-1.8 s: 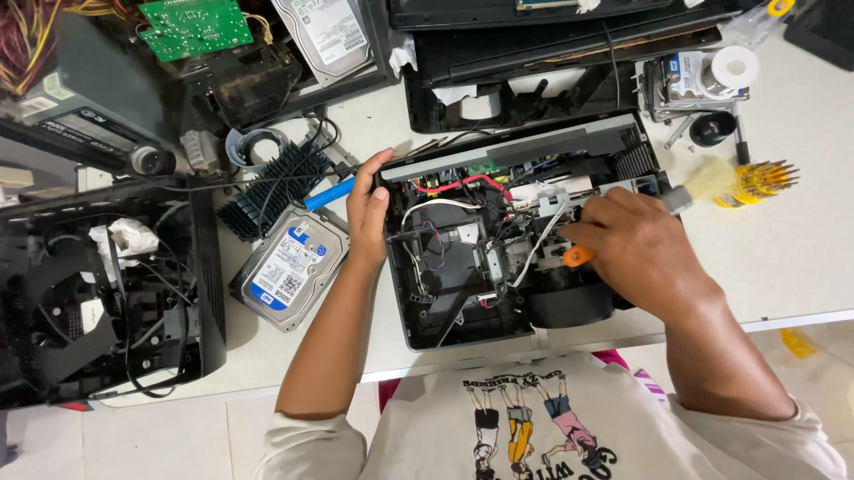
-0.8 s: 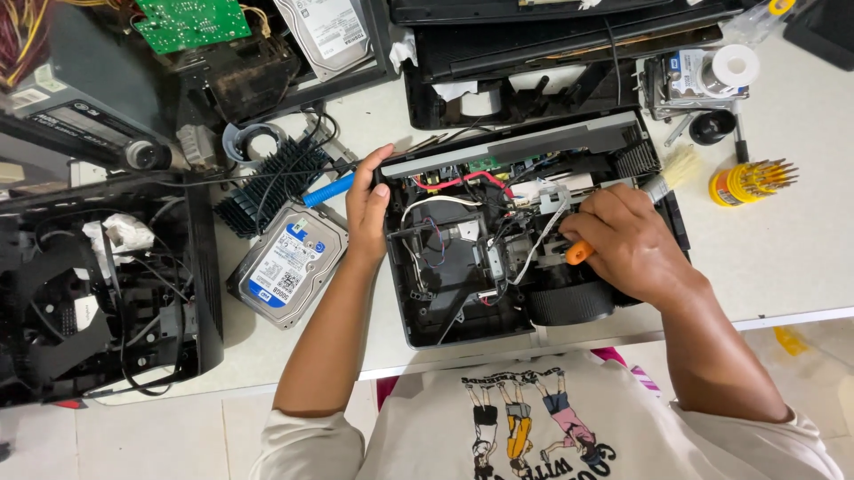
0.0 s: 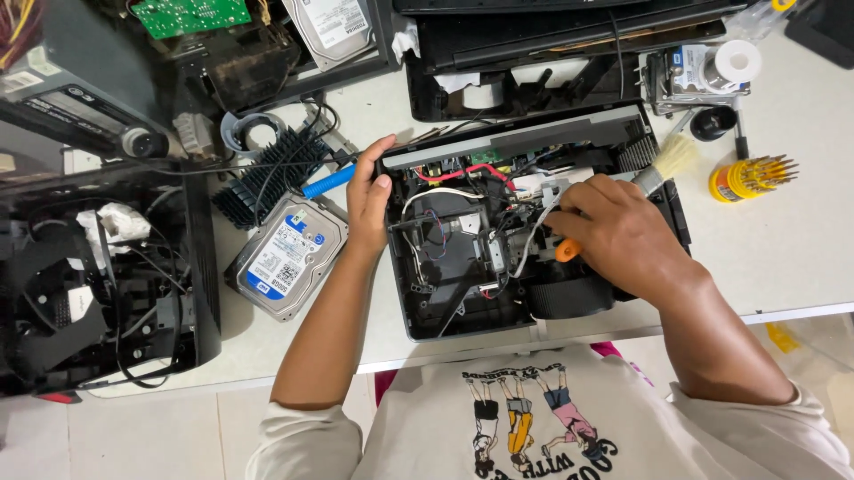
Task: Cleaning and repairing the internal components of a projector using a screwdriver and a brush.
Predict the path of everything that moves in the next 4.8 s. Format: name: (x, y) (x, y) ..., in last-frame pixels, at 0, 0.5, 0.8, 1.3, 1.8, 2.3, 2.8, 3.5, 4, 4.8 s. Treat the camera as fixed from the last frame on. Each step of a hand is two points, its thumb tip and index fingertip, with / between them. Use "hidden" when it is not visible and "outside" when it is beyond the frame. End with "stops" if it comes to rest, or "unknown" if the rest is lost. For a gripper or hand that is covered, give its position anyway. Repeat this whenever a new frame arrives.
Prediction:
orange-handled paintbrush: (630, 197) (627, 196) (702, 242) (652, 254) (712, 208) (681, 210) (650, 212) (773, 221) (797, 213) (797, 213)
orange and black screwdriver: hidden hidden hidden hidden hidden hidden hidden (680, 200) (661, 206) (694, 98)
left hand: (382, 176)/(388, 135) (381, 176)/(388, 135) (385, 177)/(391, 139) (384, 178)/(390, 140) (384, 175)/(391, 138) (386, 176)/(390, 138) (385, 176)/(391, 140) (385, 175)/(384, 137) (376, 182)/(377, 143) (371, 180)/(372, 143)
right hand: (558, 231)/(561, 228) (567, 226)/(563, 228) (827, 334)/(765, 225) (691, 261)/(669, 257) (645, 244)/(631, 220) (596, 232)/(578, 225) (556, 250)/(552, 225) (704, 228)/(698, 202) (656, 204)/(652, 173) (695, 107)/(732, 91)

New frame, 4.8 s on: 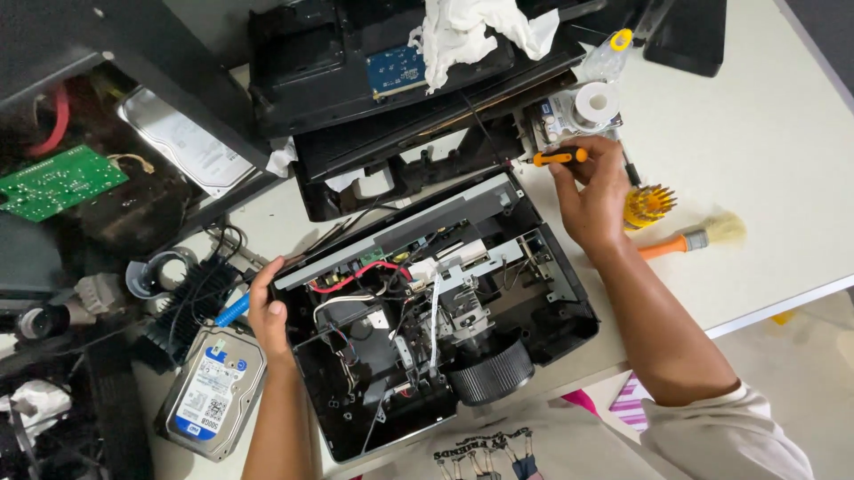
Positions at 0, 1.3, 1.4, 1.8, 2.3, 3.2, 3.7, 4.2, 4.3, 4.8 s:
orange and black screwdriver: (554, 157) (548, 162) (548, 163) (550, 162) (567, 154) (567, 154) (555, 162) (545, 174) (546, 184) (624, 176)
right hand: (557, 165)/(581, 147) (551, 169)/(573, 152) (548, 170)/(572, 152) (552, 168)/(575, 151) (572, 159)/(597, 140) (568, 159)/(593, 141) (559, 166)/(585, 145) (554, 176)/(578, 171) (557, 185)/(579, 183) (642, 191)/(631, 156)

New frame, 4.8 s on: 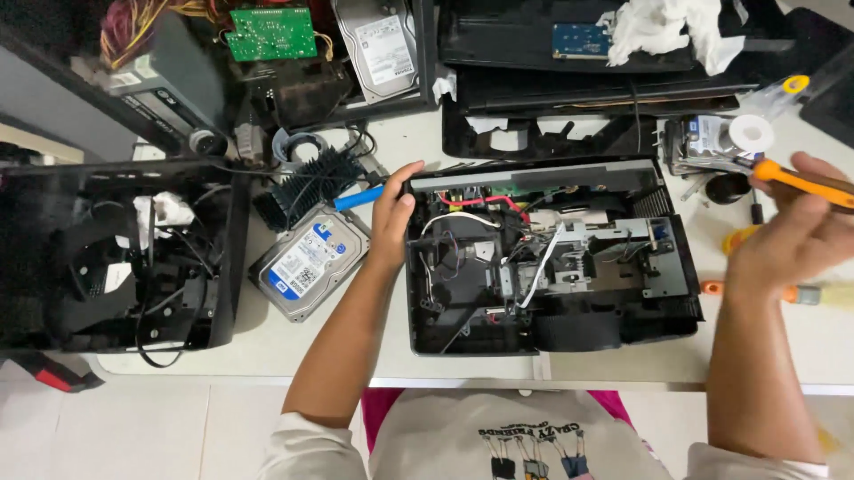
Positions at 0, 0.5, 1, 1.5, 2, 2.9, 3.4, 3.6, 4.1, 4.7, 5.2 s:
orange and black screwdriver: (798, 181) (581, 237) (577, 281) (633, 290) (689, 289) (649, 265) (583, 271) (585, 268) (592, 262) (593, 261) (675, 251)
left hand: (411, 194)/(422, 163) (409, 192)/(422, 164) (411, 193)/(423, 165) (413, 193)/(424, 165) (412, 194)/(422, 164) (518, 273)/(508, 244) (516, 273)/(518, 274) (522, 264)/(515, 267) (529, 264)/(508, 260) (526, 233)/(501, 237) (542, 242)/(547, 239)
right hand: (822, 194)/(807, 169) (594, 249)/(607, 226) (569, 295)/(594, 291) (628, 293)/(655, 281) (691, 307)/(738, 302) (646, 281)/(698, 261) (573, 282)/(607, 269) (575, 273)/(603, 265) (589, 265)/(603, 257) (587, 268)/(604, 261) (660, 251)/(722, 251)

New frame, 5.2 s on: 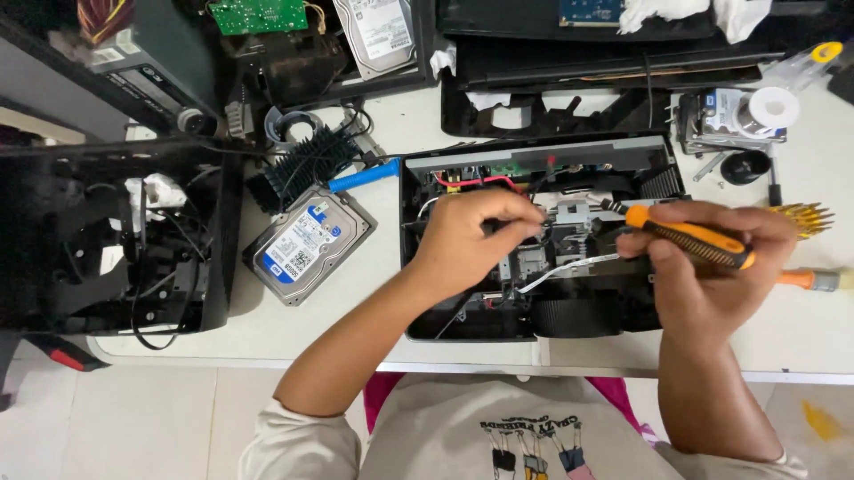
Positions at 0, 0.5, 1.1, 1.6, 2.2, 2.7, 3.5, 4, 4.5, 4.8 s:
orange and black screwdriver: (678, 233) (725, 130) (659, 92) (682, 177) (631, 233) (608, 224) (587, 230) stops
left hand: (537, 224)/(542, 221) (564, 172)/(567, 164) (540, 145)/(546, 137) (542, 150)/(549, 130) (520, 182)/(535, 189) (507, 195)/(517, 191) (500, 185)/(511, 193) (505, 194)/(516, 192) (501, 192)/(515, 158) (489, 174)/(497, 167)
right hand: (663, 234)/(729, 233) (752, 127)/(779, 107) (689, 80)/(688, 73) (681, 206)/(734, 182) (627, 260)/(676, 245) (600, 252)/(643, 231) (583, 250)/(608, 228) stops

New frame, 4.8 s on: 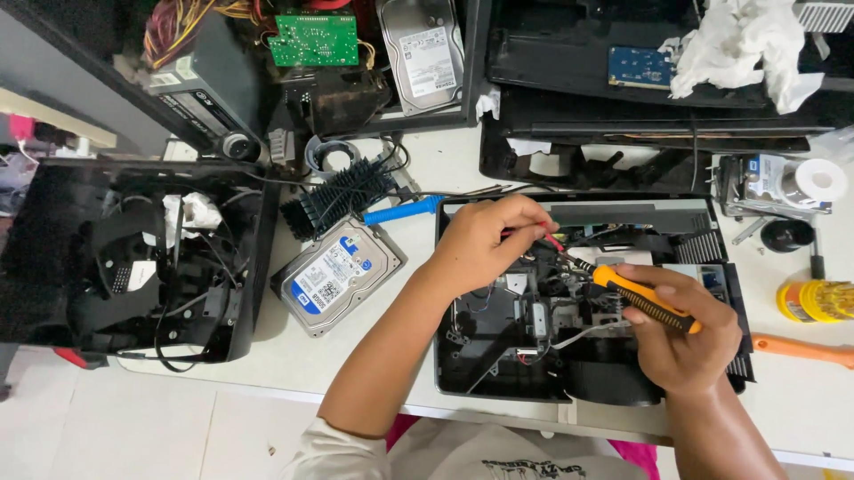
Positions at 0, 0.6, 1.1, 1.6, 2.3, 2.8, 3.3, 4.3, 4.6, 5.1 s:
orange and black screwdriver: (636, 295) (624, 296) (613, 286) (619, 291) (803, 321) (785, 235) (742, 228) (708, 242) (679, 268) (668, 265)
left hand: (539, 229)/(548, 223) (547, 240)/(556, 238) (530, 218)/(537, 213) (527, 214)/(533, 213) (633, 225)/(641, 205) (593, 209)/(601, 155) (585, 214)/(606, 172) (608, 237)/(635, 215) (603, 238)/(621, 173) (568, 267)/(585, 266)
right hand: (630, 315)/(667, 294) (613, 311)/(641, 309) (615, 310)/(628, 312) (619, 309)/(644, 302) (811, 343)/outside (810, 251)/(837, 217) (768, 236)/(768, 206) (712, 262)/(751, 235) (680, 284)/(709, 261) (666, 277)/(679, 255)

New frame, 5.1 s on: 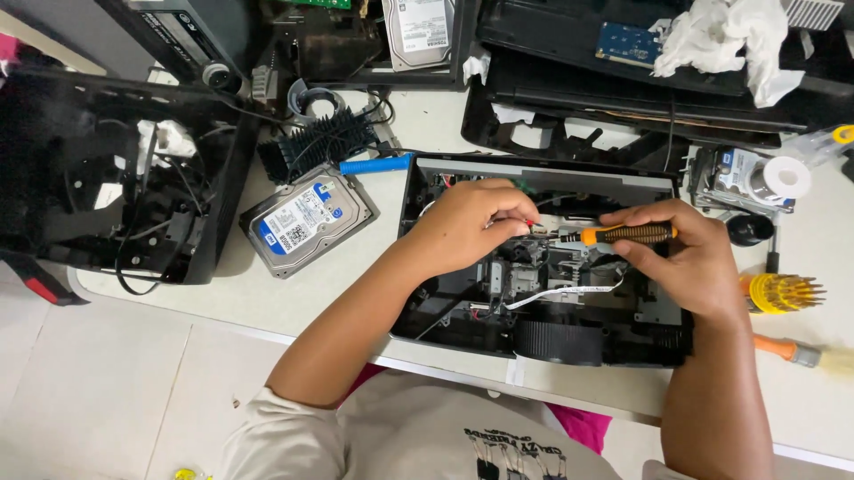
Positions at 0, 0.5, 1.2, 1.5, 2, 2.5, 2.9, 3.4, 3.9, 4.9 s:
left hand: (521, 224)/(537, 225) (513, 250)/(514, 232) (515, 233)/(514, 249) (499, 232)/(505, 243) (503, 230)/(506, 241) (489, 233)/(506, 239) (489, 237)/(510, 233) (503, 237)/(515, 237) (494, 241)/(512, 243) (500, 231)/(503, 248)

